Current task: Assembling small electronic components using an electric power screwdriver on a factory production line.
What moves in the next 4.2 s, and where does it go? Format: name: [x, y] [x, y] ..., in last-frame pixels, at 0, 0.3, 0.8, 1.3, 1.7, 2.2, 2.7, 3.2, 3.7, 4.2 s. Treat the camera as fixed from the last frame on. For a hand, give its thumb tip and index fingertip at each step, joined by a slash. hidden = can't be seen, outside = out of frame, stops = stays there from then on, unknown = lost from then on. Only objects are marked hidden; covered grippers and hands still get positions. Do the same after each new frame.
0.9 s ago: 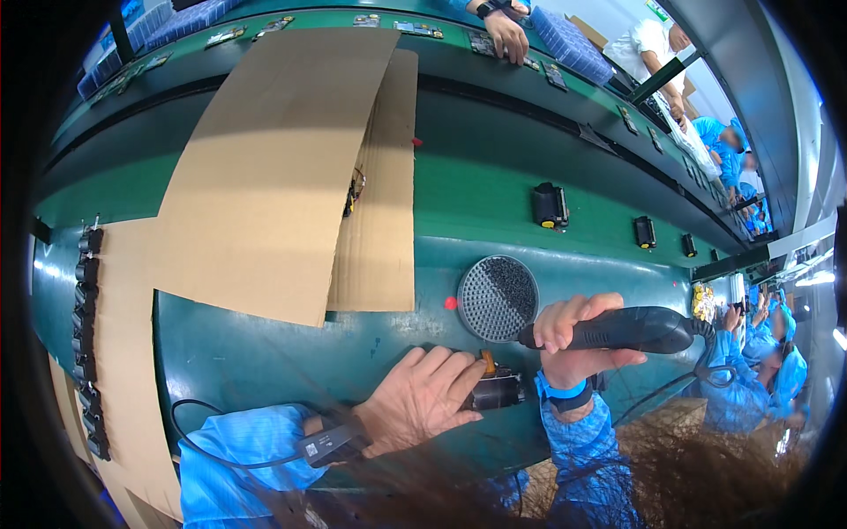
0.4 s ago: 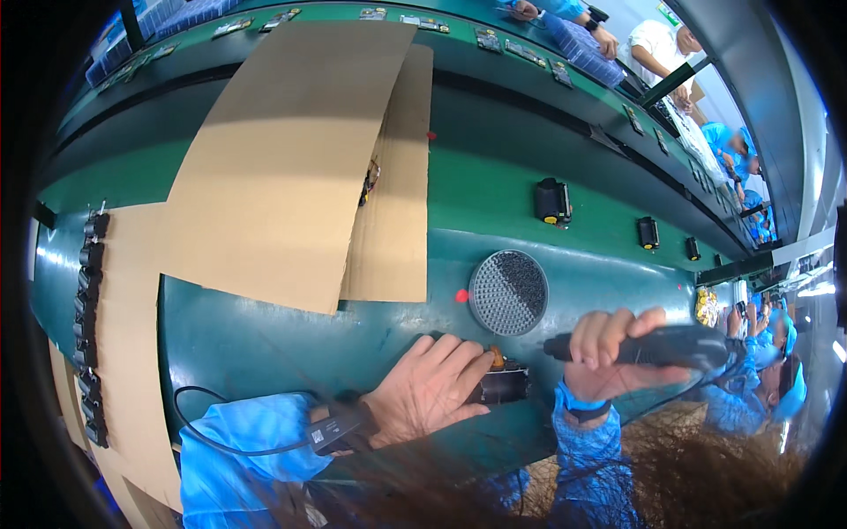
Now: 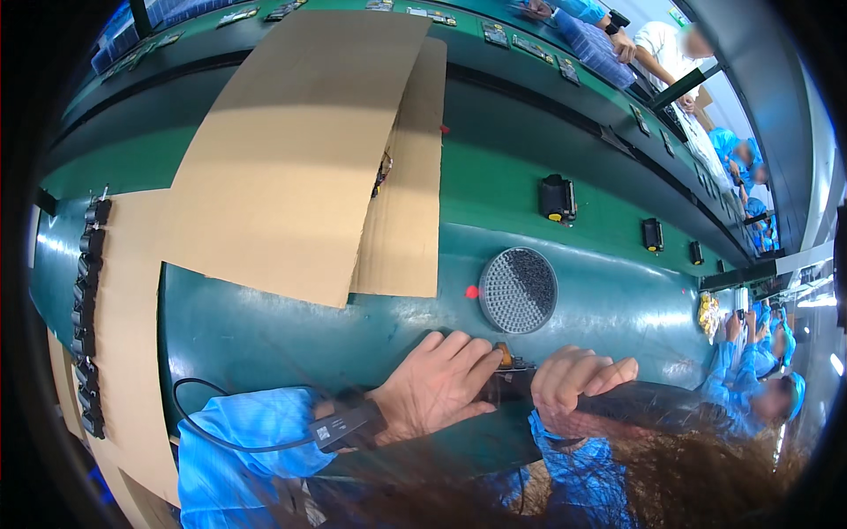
black electric screwdriver: [633, 403] [627, 403] [621, 404] [601, 391] [650, 366] [662, 358] [658, 354] [653, 349] [648, 345] [656, 332]
black printer module with orange ribbon: [504, 384] [504, 384] [499, 383] [488, 382] [493, 376] [349, 403] [153, 277] [112, 209] stops
black printer module with orange ribbon: [557, 198] [557, 198] [557, 198] [557, 198] [557, 198] [557, 198] [557, 198] [557, 198] [557, 198] [569, 311]
left hand: [489, 409]/[498, 353] [491, 408]/[499, 353] [488, 409]/[493, 353] [480, 406]/[486, 351] [473, 400]/[487, 346] [366, 414]/[364, 369] [190, 295]/[153, 242] [132, 216]/[112, 197] [463, 181]/[506, 160] [494, 322]/[530, 269]
right hand: [643, 427]/[602, 387] [639, 434]/[591, 387] [625, 442]/[581, 386] [620, 439]/[555, 380] [684, 399]/[643, 348] [695, 376]/[666, 338] [687, 359]/[659, 328] [687, 363]/[660, 331] [650, 365]/[621, 315] [661, 350]/[626, 305]

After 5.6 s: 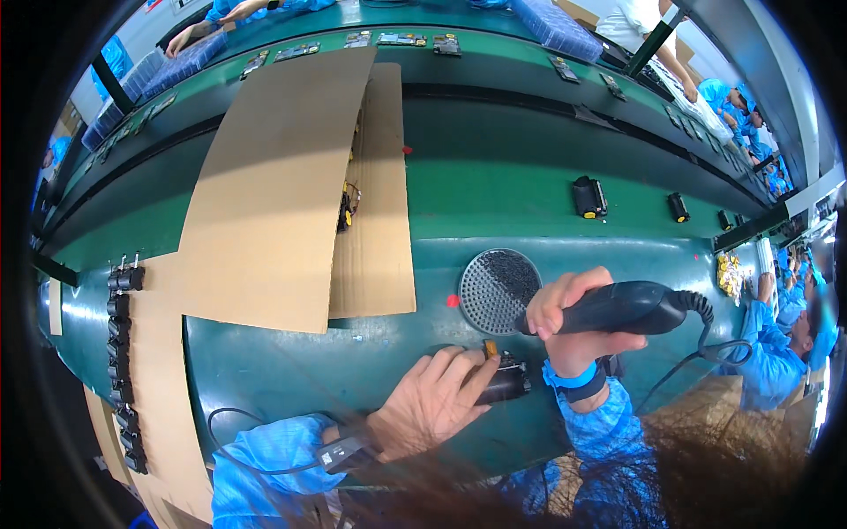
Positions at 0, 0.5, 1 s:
black electric screwdriver: [609, 309] [625, 378] [620, 381]
right hand: [655, 349]/[571, 294] [681, 423]/[605, 367] [668, 428]/[589, 372]

